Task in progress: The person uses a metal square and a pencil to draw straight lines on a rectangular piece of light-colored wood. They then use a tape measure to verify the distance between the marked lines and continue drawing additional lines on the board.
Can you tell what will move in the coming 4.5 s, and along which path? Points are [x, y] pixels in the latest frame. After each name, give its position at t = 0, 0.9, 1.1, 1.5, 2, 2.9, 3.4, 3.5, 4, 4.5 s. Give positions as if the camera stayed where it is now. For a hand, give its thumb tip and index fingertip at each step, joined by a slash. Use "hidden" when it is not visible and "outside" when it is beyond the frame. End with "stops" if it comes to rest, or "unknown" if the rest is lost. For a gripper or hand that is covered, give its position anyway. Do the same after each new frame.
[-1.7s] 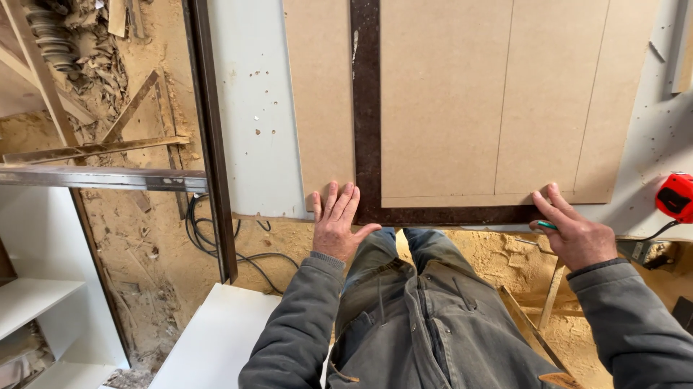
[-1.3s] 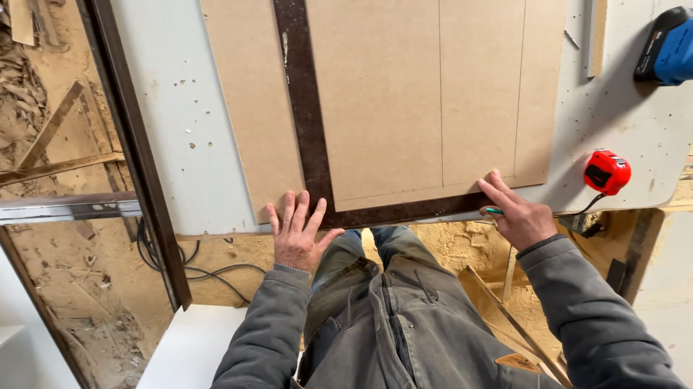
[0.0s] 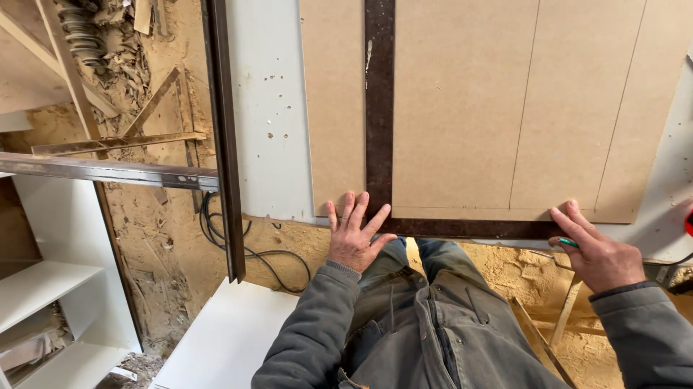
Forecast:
dark metal L-shaped square: [379, 146] [379, 147] [379, 147] [378, 142] [374, 147] [379, 147] [384, 142] [386, 142] [391, 143] [392, 158]
green pencil: [568, 242] [567, 243] [566, 243] [566, 239] [569, 239] [462, 241] [405, 236] [407, 236] [413, 233] [414, 207]
left hand: [394, 237]/[388, 207] [395, 237]/[397, 215] [394, 238]/[396, 215] [395, 235]/[388, 205] [449, 256]/[442, 227] [489, 248]/[488, 213] [408, 224]/[440, 191] [407, 223]/[443, 191] [410, 241]/[399, 226] [444, 225]/[465, 208]
right hand: [560, 241]/[555, 209] [568, 240]/[552, 216] [566, 240]/[549, 217] [561, 237]/[552, 213] [560, 239]/[569, 207] [446, 238]/[443, 228] [401, 240]/[398, 219] [404, 240]/[399, 218] [410, 237]/[406, 218] [408, 211]/[407, 194]

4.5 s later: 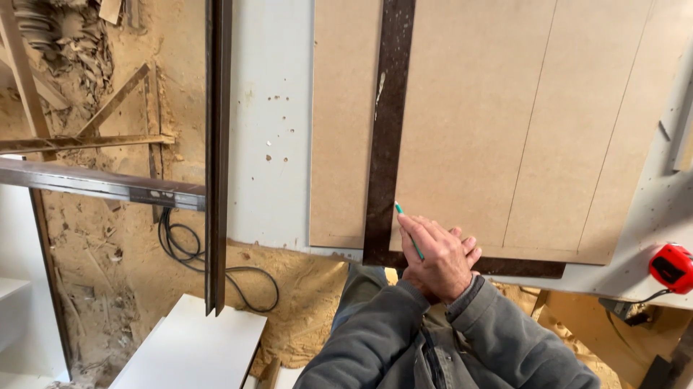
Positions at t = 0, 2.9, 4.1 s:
dark metal L-shaped square: [382, 178] [360, 179] [451, 260]
green pencil: [409, 230] [426, 214] [553, 275]
left hand: [429, 248]/[451, 232] [449, 263]/[455, 249] [326, 262]/[344, 228]
right hand: [404, 234]/[404, 216] [407, 215]/[404, 204] [540, 273]/[537, 269]

